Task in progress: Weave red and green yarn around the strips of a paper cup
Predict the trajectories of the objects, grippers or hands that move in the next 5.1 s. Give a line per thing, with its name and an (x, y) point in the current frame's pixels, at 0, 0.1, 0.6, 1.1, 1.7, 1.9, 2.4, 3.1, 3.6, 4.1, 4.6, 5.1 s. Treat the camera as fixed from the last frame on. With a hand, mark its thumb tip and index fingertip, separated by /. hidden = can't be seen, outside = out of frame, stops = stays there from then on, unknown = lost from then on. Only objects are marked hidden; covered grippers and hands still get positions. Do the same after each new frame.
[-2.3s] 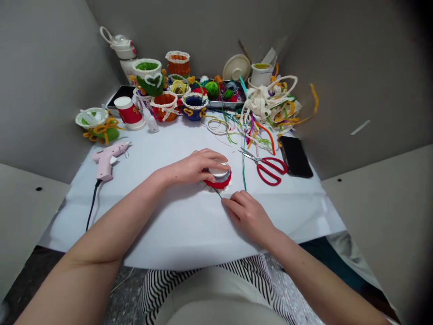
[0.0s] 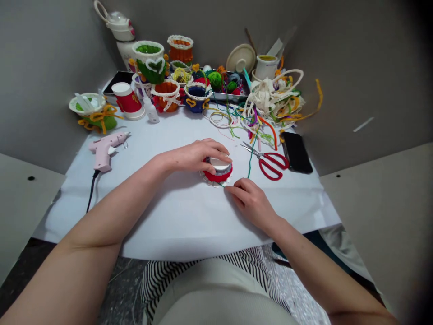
green yarn: (250, 168) (248, 170) (249, 165) (250, 156) (249, 167) (248, 171) (250, 159) (249, 162) (244, 169) (243, 159) (245, 163) (247, 169)
left hand: (218, 171)/(232, 165) (218, 171)/(232, 165) (216, 171)/(232, 168) (221, 179)/(233, 166) (218, 171)/(232, 167) (217, 172)/(233, 167) (217, 172)/(233, 168) (219, 171)/(234, 168) (218, 172)/(233, 168) (219, 172)/(233, 169) stops
right hand: (233, 192)/(224, 191) (231, 195)/(223, 195) (235, 186)/(229, 187) (235, 176)/(233, 178) (233, 193)/(225, 192) (231, 197)/(223, 196) (235, 180)/(230, 181) (237, 186)/(229, 186) (234, 195)/(225, 193) (238, 177)/(232, 178) (239, 185)/(231, 184) (237, 195)/(229, 194)

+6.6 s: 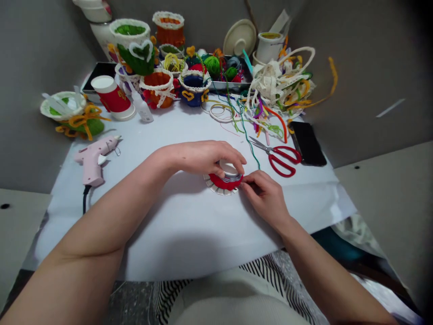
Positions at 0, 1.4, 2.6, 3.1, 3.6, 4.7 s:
green yarn: (256, 159) (257, 160) (248, 154) (250, 159) (248, 163) (246, 155)
left hand: (224, 172)/(245, 179) (227, 165)/(242, 172) (227, 174)/(242, 178) (221, 168)/(240, 175) (222, 174)/(240, 180) (224, 174)/(238, 172)
right hand: (244, 184)/(242, 186) (246, 188)/(235, 186) (242, 179)/(237, 181) (243, 190)/(234, 189) (241, 194)/(233, 193) (239, 179)/(236, 182)

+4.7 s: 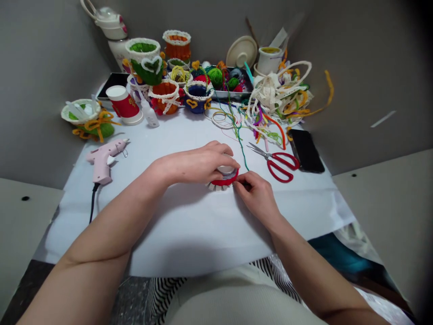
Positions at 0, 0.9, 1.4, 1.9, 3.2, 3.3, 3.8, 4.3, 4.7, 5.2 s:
green yarn: (244, 160) (245, 168) (244, 161) (244, 161) (234, 155) (239, 169) (242, 172) (239, 166) stops
left hand: (222, 176)/(236, 175) (215, 172)/(237, 178) (215, 174)/(238, 180) (225, 178)/(237, 172) (217, 175)/(237, 176) (223, 180)/(238, 173) (214, 172)/(234, 178) (213, 175)/(234, 179) (216, 166)/(237, 171) (221, 171)/(239, 161)
right hand: (238, 182)/(235, 185) (238, 200)/(229, 199) (241, 186)/(236, 187) (240, 184)/(236, 186) (239, 182)/(235, 183) (239, 182)/(235, 184) (241, 202)/(231, 200) (239, 190)/(231, 190) (241, 179)/(236, 182) (241, 183)/(235, 183)

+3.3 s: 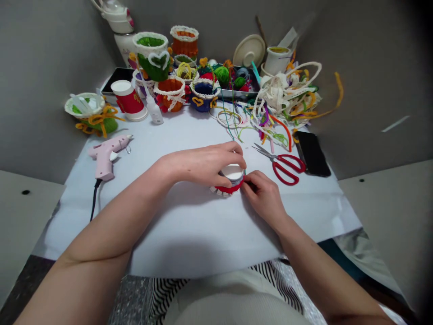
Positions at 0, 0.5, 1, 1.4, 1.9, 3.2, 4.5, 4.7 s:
green yarn: (244, 170) (248, 173) (245, 167) (246, 165) stops
left hand: (229, 181)/(245, 174) (220, 172)/(240, 179) (219, 175)/(240, 180) (222, 166)/(243, 172) (227, 171)/(245, 162) (222, 174)/(246, 176) (221, 175)/(242, 179) (225, 178)/(241, 180)
right hand: (244, 183)/(240, 185) (246, 204)/(235, 201) (244, 192)/(235, 191) (246, 180)/(241, 183) (247, 184)/(240, 184) stops

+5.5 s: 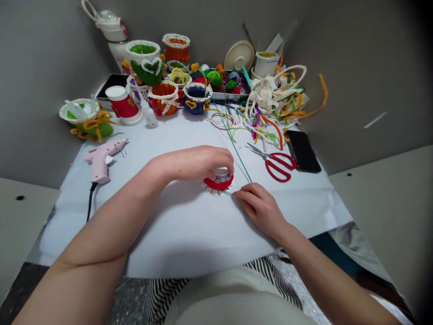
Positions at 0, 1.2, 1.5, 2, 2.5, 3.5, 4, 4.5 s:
green yarn: (244, 169) (233, 156) (235, 159) (238, 166) (237, 169) (239, 164) (240, 169) (237, 155)
left hand: (214, 173)/(232, 179) (212, 173)/(231, 179) (222, 175)/(232, 167) (211, 171)/(229, 177) (209, 171)/(231, 177) (211, 173)/(227, 174) (209, 174)/(228, 176) (207, 173)/(228, 175)
right hand: (243, 198)/(233, 197) (234, 175)/(230, 177) (233, 176)/(229, 178) (237, 198)/(226, 197) (232, 199)/(225, 198) (236, 192)/(226, 191) (233, 199)/(225, 198) (234, 180)/(228, 182)

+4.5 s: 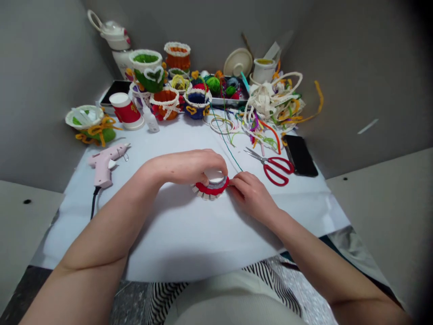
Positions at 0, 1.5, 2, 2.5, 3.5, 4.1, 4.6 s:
yarn-woven paper cup with cut strips: (212, 184) (218, 180) (216, 178) (215, 172) (208, 177) (212, 180) (207, 175)
green yarn: (235, 161) (238, 70) (244, 62) (251, 53) (205, 117) (200, 124) (202, 123)
left hand: (206, 178)/(227, 181) (220, 181)/(230, 173) (220, 181)/(228, 171) (217, 163)/(217, 153) (199, 159)/(211, 157) (197, 159)/(213, 162) (182, 165)/(205, 168)
right hand: (232, 185)/(227, 186) outside unknown

